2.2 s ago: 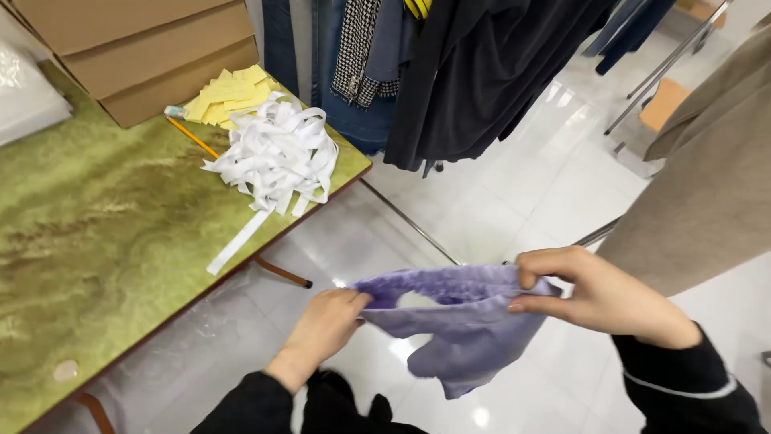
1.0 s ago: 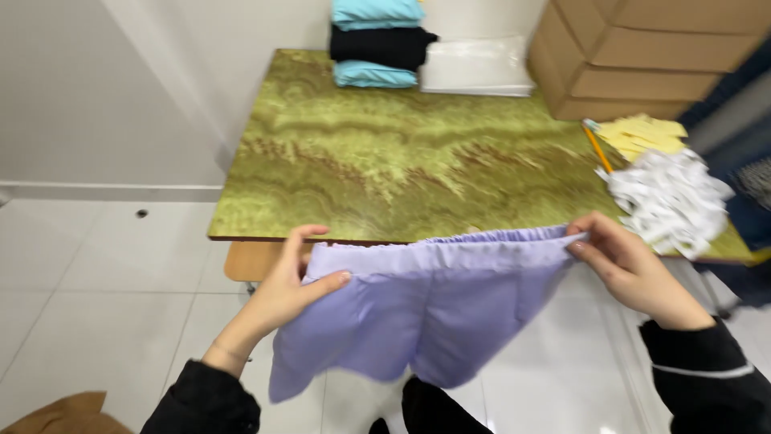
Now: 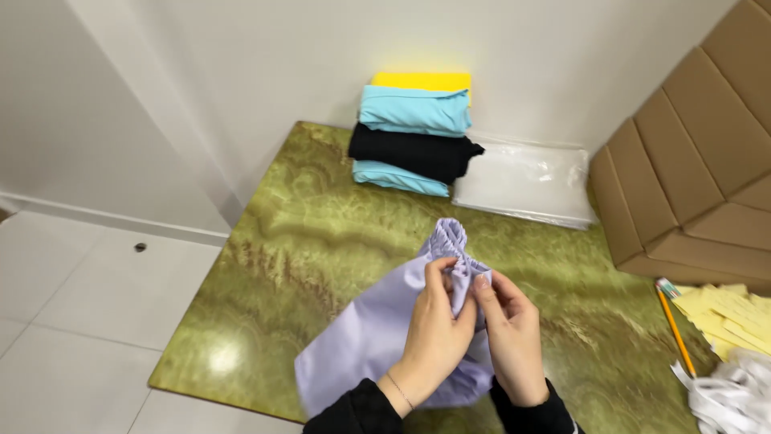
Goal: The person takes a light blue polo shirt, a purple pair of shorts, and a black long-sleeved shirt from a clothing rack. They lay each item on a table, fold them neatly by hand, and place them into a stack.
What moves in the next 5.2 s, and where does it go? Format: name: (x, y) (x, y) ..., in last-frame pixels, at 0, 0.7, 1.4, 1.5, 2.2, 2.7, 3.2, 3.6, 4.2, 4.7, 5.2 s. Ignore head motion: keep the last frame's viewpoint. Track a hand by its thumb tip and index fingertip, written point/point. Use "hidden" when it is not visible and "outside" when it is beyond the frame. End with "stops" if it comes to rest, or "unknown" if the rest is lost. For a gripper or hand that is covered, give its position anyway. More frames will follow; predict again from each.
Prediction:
purple satin shorts: (392, 332) (496, 257) (459, 321) (458, 320) (459, 310) (447, 309) (440, 316) (433, 318) (435, 316) (427, 333) (429, 333)
left hand: (472, 290)/(454, 263) (462, 192)/(454, 201) (382, 378)/(415, 372) (366, 380)/(423, 354) (421, 374)/(423, 360) (428, 371)/(430, 348) (424, 371)/(436, 357) (415, 348)/(408, 338) (411, 376)/(430, 341) (392, 333)/(378, 344) (409, 374)/(420, 339)
right hand: (479, 283)/(474, 269) (586, 201)/(591, 168) (512, 404)/(504, 389) (520, 377)/(514, 363) (479, 412)/(476, 383) (476, 369)/(481, 346) (462, 398)/(456, 368) (465, 356)/(478, 353) (457, 391)/(461, 355) (471, 348)/(494, 335) (457, 378)/(462, 343)

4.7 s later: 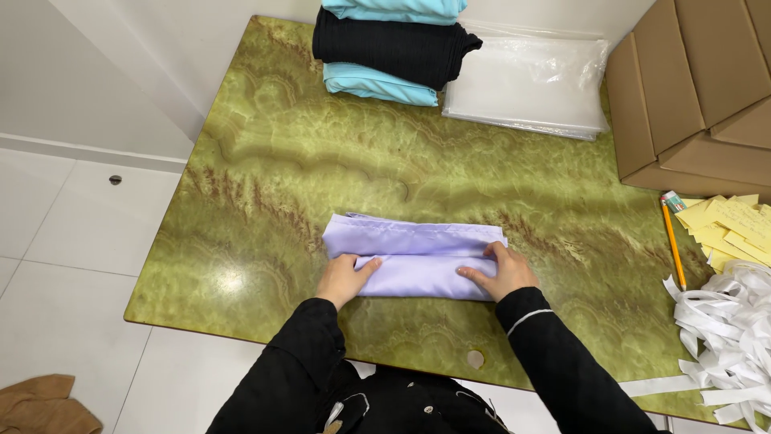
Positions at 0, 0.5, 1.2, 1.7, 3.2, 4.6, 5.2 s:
purple satin shorts: (416, 258) (418, 258) (417, 244) (417, 241) outside stops
left hand: (379, 259)/(366, 270) (398, 298)/(409, 265) (324, 220)/(316, 229) (355, 219)/(347, 217) (287, 25)/(278, 20) outside/(221, 410) outside
right hand: (461, 271)/(486, 257) (446, 300)/(452, 266) (461, 238)/(501, 225) (466, 243)/(508, 240) (508, 50)/(503, 45) outside outside

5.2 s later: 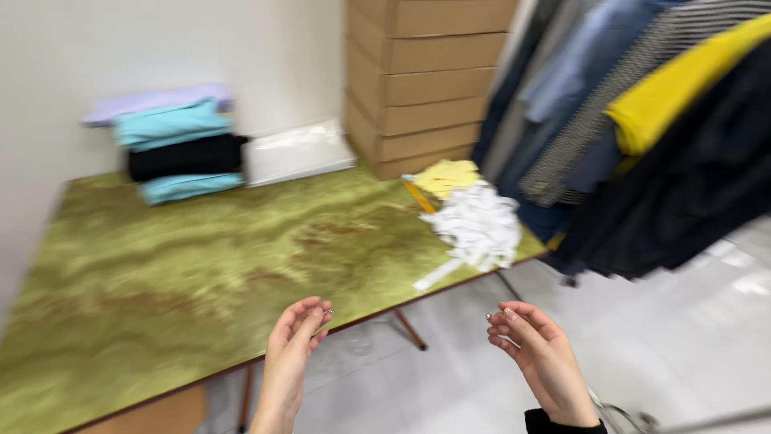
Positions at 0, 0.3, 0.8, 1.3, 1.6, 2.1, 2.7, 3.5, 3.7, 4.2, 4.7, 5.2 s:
black long-sleeved shirt: (687, 181) (687, 181) (687, 181) (687, 181) (699, 149) (693, 136) (704, 191) (702, 169) (689, 166) (623, 233) (590, 338) (589, 378)
left hand: (319, 311)/(319, 302) (476, 264)/(476, 258) (563, 224)/(561, 222) (698, 72)/(702, 65) outside/(765, 29) outside outside/(757, 74) outside outside (742, 107)/(729, 120) (639, 225)/(645, 230) (628, 299)/(635, 303)
right hand: (511, 315)/(502, 309) (676, 311)/(666, 305) (751, 260)/(736, 256) (745, 38)/(758, 24) outside outside outside outside outside (696, 169)/(723, 165) (733, 274)/(739, 276) (698, 310)/(701, 308)

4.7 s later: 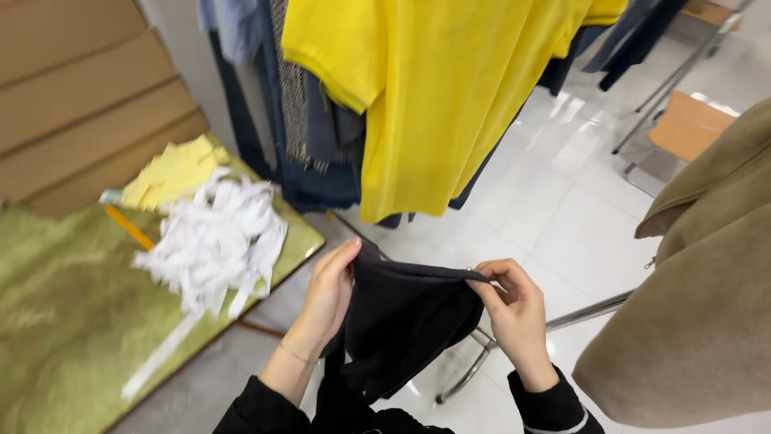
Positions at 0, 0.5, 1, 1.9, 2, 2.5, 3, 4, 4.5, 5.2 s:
black long-sleeved shirt: (404, 325) (397, 399) outside outside outside outside outside outside outside outside
left hand: (359, 243)/(364, 251) (329, 400)/(356, 380) outside outside outside outside outside unknown
right hand: (473, 278)/(478, 280) (419, 376)/(423, 370) outside unknown

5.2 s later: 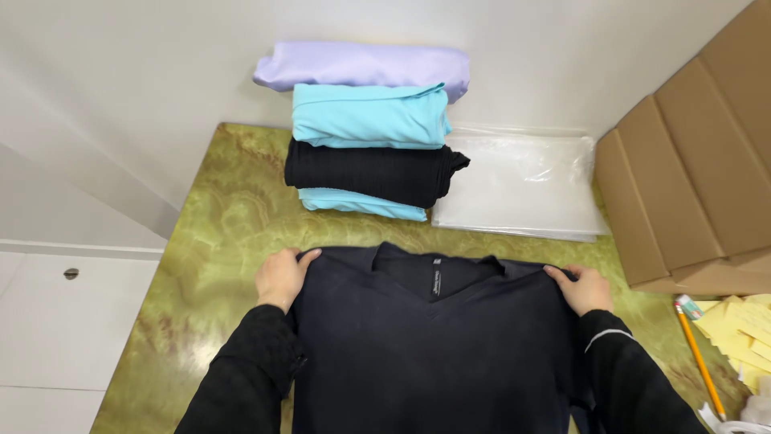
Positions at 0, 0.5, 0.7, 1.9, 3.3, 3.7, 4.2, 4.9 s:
black long-sleeved shirt: (431, 350) (433, 352) (431, 357) (441, 391) (417, 375) (429, 387) (422, 383) (413, 381)
left hand: (317, 251)/(303, 259) (279, 308)/(262, 300) (243, 422)/(209, 407) (344, 355)/(356, 349) outside outside outside outside
right hand: (548, 266)/(559, 273) (551, 308)/(571, 284) (512, 382)/(526, 345) outside outside outside outside outside

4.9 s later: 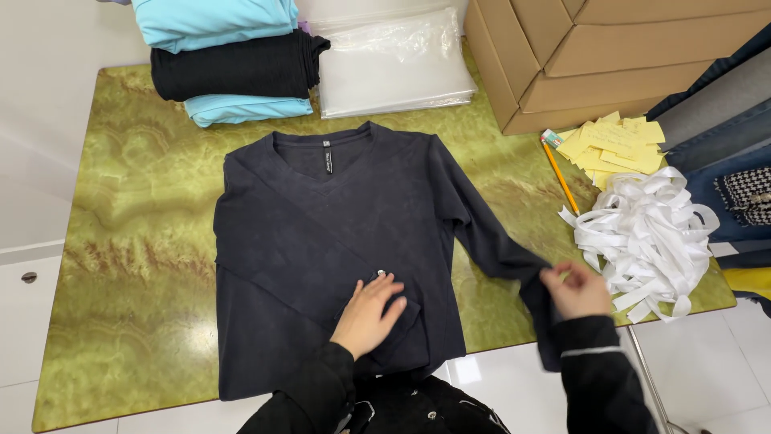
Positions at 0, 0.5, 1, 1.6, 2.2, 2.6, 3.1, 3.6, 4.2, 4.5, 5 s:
black long-sleeved shirt: (337, 256) (335, 254) (341, 254) (352, 254) (360, 254) (356, 254) (350, 254) (352, 246) (357, 251) (360, 255) (351, 268)
left hand: (403, 300)/(403, 287) (430, 273)/(427, 261) (268, 336)/(287, 312) (222, 390)/(249, 399) (258, 406)/(264, 398) (266, 380)/(252, 375) (327, 298)/(330, 295) (258, 396)/(247, 391) (259, 392)/(260, 390) (234, 386)/(231, 385) (246, 406)/(221, 403)
right hand: (545, 274)/(554, 279) (363, 293)/(351, 276) (432, 250)/(447, 208) (458, 218)/(446, 191) (463, 214)/(438, 197) (408, 282)/(390, 253) (485, 291)/(482, 270) (468, 358)/(472, 363) (460, 346)/(465, 347) (513, 336)/(515, 336) (482, 356)/(480, 355)

